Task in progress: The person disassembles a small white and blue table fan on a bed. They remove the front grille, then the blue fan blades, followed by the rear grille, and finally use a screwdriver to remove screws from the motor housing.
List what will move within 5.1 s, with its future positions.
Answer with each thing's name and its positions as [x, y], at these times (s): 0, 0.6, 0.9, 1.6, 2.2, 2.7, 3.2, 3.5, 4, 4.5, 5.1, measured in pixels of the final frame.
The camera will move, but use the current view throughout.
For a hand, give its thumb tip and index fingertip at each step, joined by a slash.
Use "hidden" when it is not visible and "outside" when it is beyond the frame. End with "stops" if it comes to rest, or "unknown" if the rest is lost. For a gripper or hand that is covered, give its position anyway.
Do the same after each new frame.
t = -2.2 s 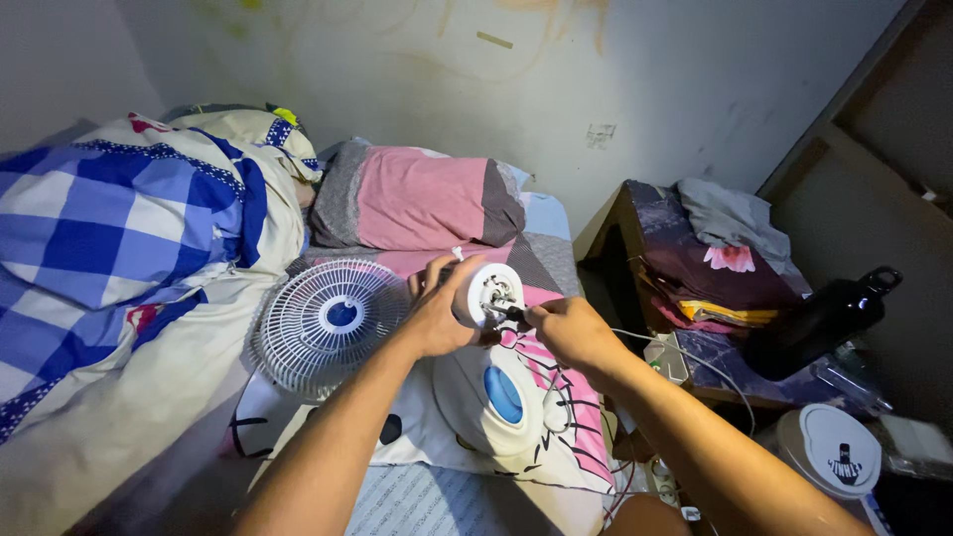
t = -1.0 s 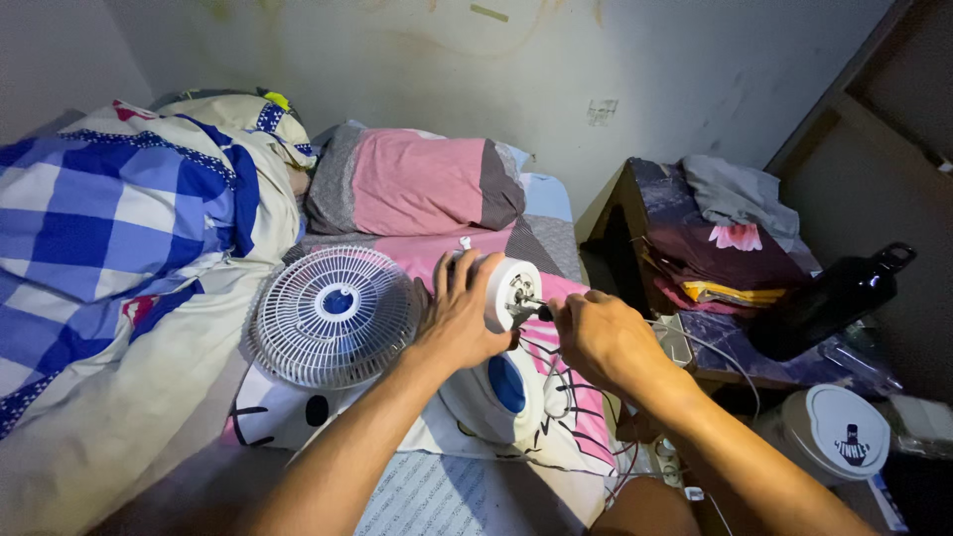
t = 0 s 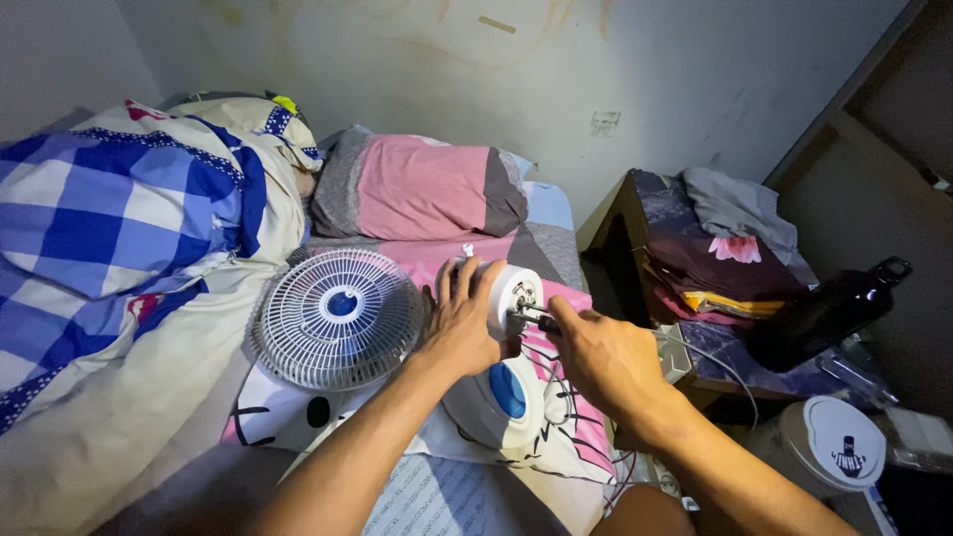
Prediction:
right hand: [550, 339]/[563, 314] [545, 338]/[546, 299] [551, 323]/[572, 312] [544, 317]/[566, 328] [544, 328]/[565, 328] [541, 326]/[562, 338] [538, 334]/[561, 323] [547, 333]/[551, 321] [535, 325]/[545, 300] [535, 325]/[545, 302] [536, 332]/[549, 315]

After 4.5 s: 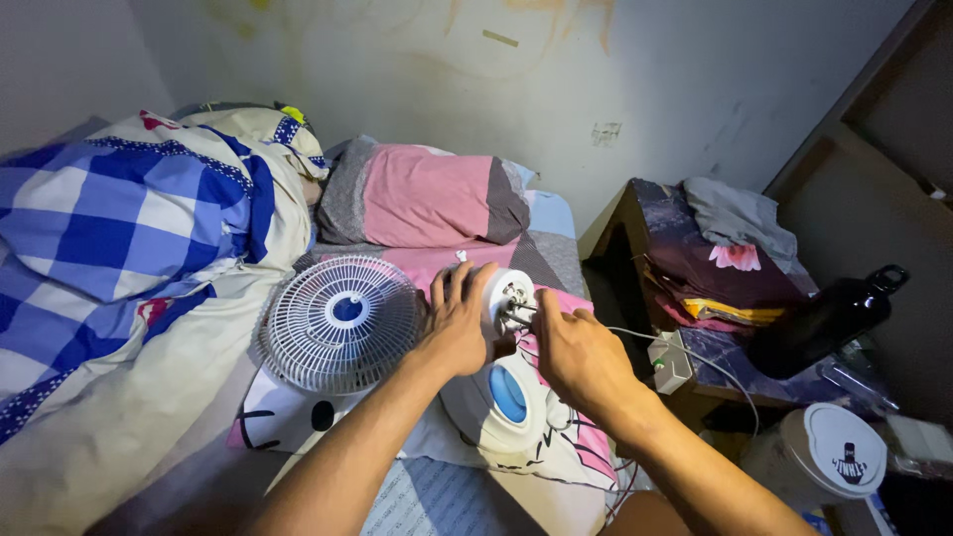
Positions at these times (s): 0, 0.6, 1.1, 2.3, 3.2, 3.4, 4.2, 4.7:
right hand: [535, 330]/[546, 307] [536, 336]/[549, 320] [533, 343]/[533, 301] [539, 327]/[545, 334] [534, 318]/[554, 354] [530, 339]/[541, 313] [526, 345]/[531, 313] [513, 325]/[506, 313]

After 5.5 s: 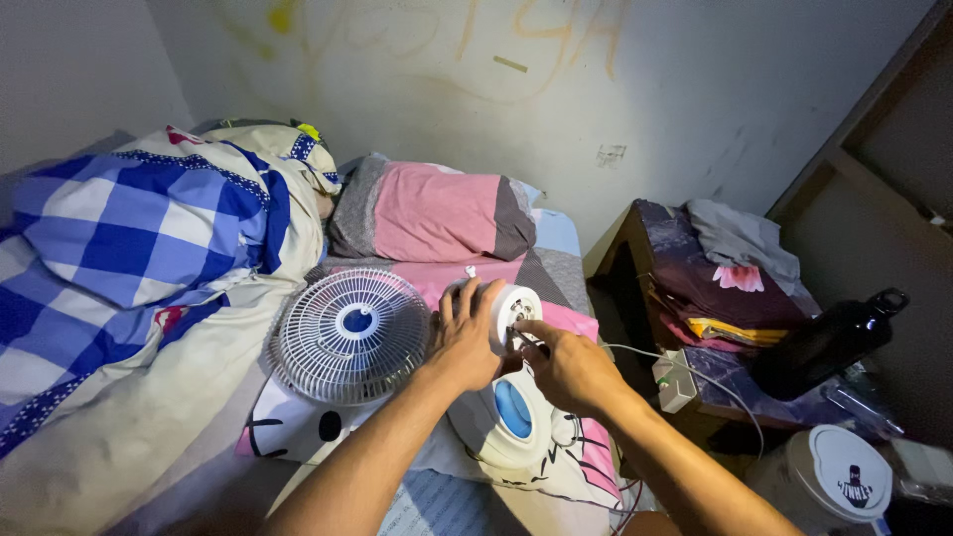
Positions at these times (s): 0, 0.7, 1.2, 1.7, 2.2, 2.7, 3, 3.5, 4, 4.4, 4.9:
black-handled screwdriver: [536, 344] [530, 339] [527, 331] [530, 329] [533, 331] [588, 323] [591, 316] [578, 349] [570, 325] [557, 319] [547, 321]
left hand: [519, 365]/[497, 278] [511, 357]/[496, 275] [509, 361]/[495, 277] [514, 364]/[493, 277] [509, 364]/[491, 277] [527, 321]/[534, 303] [507, 313]/[504, 308] [423, 410]/[424, 409] [441, 317]/[427, 337] [518, 352]/[507, 268] [512, 349]/[503, 274]
right hand: [526, 353]/[523, 328] [509, 340]/[522, 332] [509, 331]/[518, 327] [509, 330]/[520, 334] [516, 337]/[522, 330] [545, 320]/[543, 328] [558, 311]/[549, 322] [575, 336]/[568, 330] [580, 333]/[568, 326] [569, 323]/[560, 332] [561, 324]/[552, 336]

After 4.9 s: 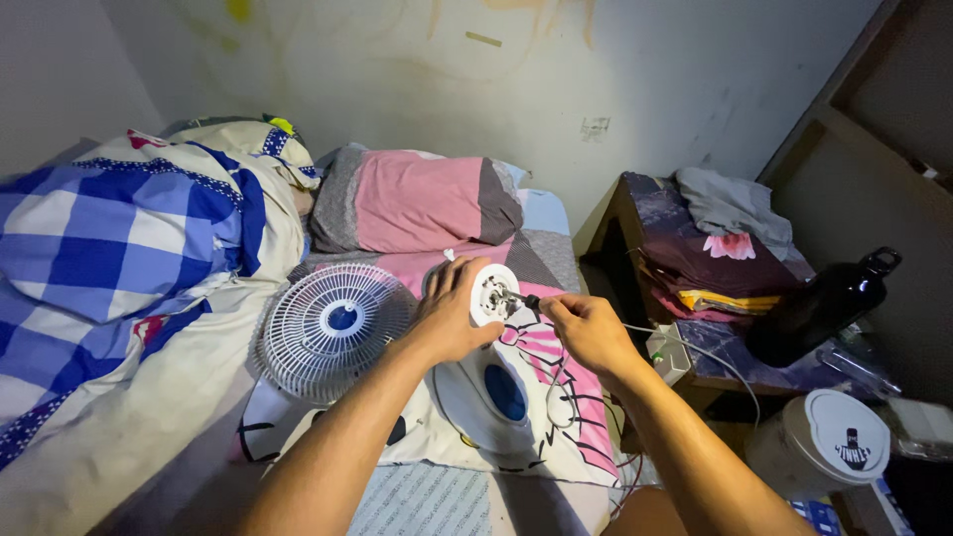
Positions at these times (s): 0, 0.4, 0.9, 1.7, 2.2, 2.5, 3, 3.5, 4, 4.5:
right hand: [545, 305]/[538, 318] [549, 301]/[541, 317] [555, 298]/[560, 325] [545, 293]/[545, 322] [560, 318]/[541, 296] [542, 298]/[558, 312] [540, 315]/[550, 293] [556, 289]/[557, 335] [540, 315]/[563, 296] [543, 322]/[549, 296]

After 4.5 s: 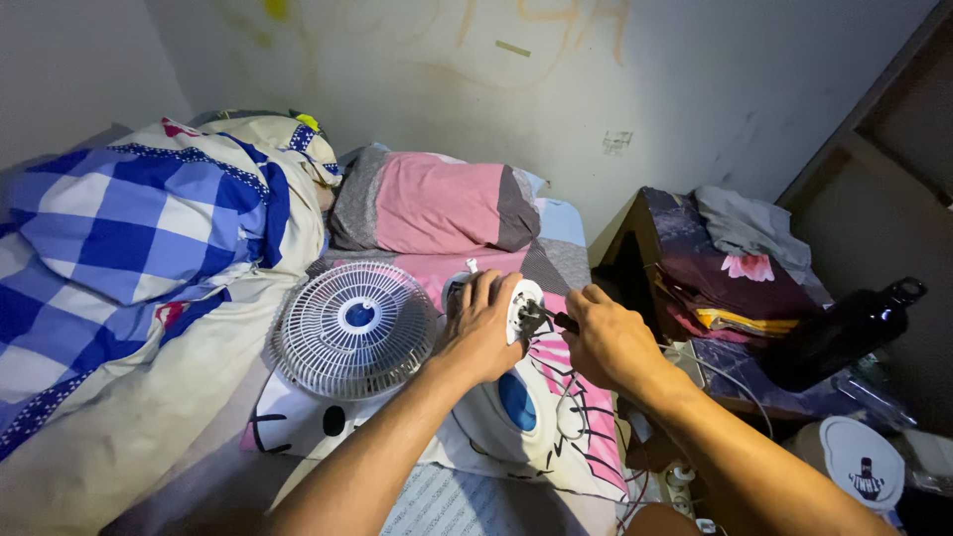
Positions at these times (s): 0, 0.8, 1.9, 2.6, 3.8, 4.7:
left hand: [520, 348]/[517, 274] [514, 352]/[515, 277] [513, 350]/[511, 273] [512, 350]/[512, 273] [513, 368]/[519, 278] [504, 371]/[520, 281]
right hand: [565, 336]/[573, 310] [568, 332]/[569, 312] [553, 323]/[574, 298] [563, 336]/[569, 311] [563, 324]/[569, 340] [579, 308]/[568, 314]

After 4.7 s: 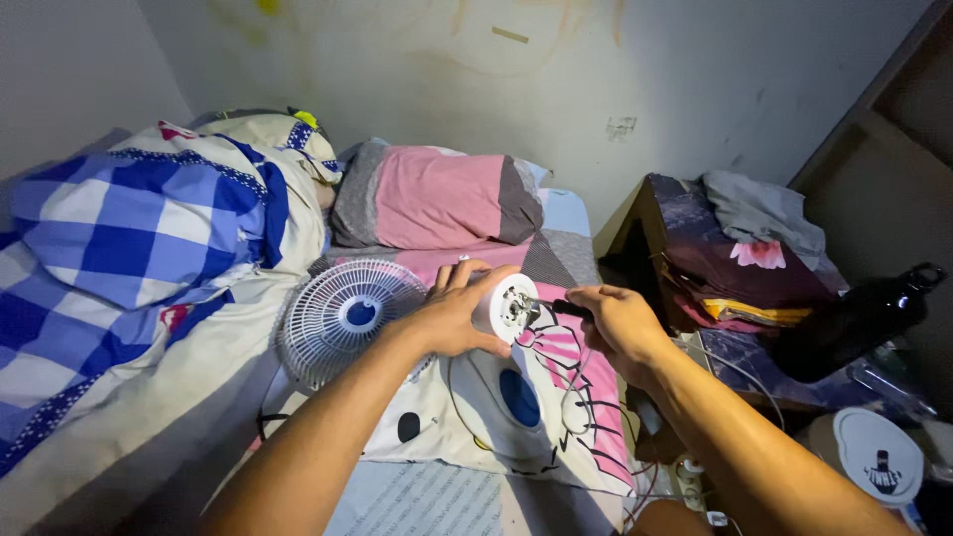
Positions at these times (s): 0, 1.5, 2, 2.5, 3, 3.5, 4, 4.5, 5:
right hand: [576, 296]/[566, 302] [571, 324]/[567, 305] [573, 304]/[559, 335] [554, 321]/[565, 297] [563, 319]/[574, 311] [570, 303]/[566, 311] [563, 304]/[579, 316] [560, 307]/[567, 328] [556, 319]/[552, 285]

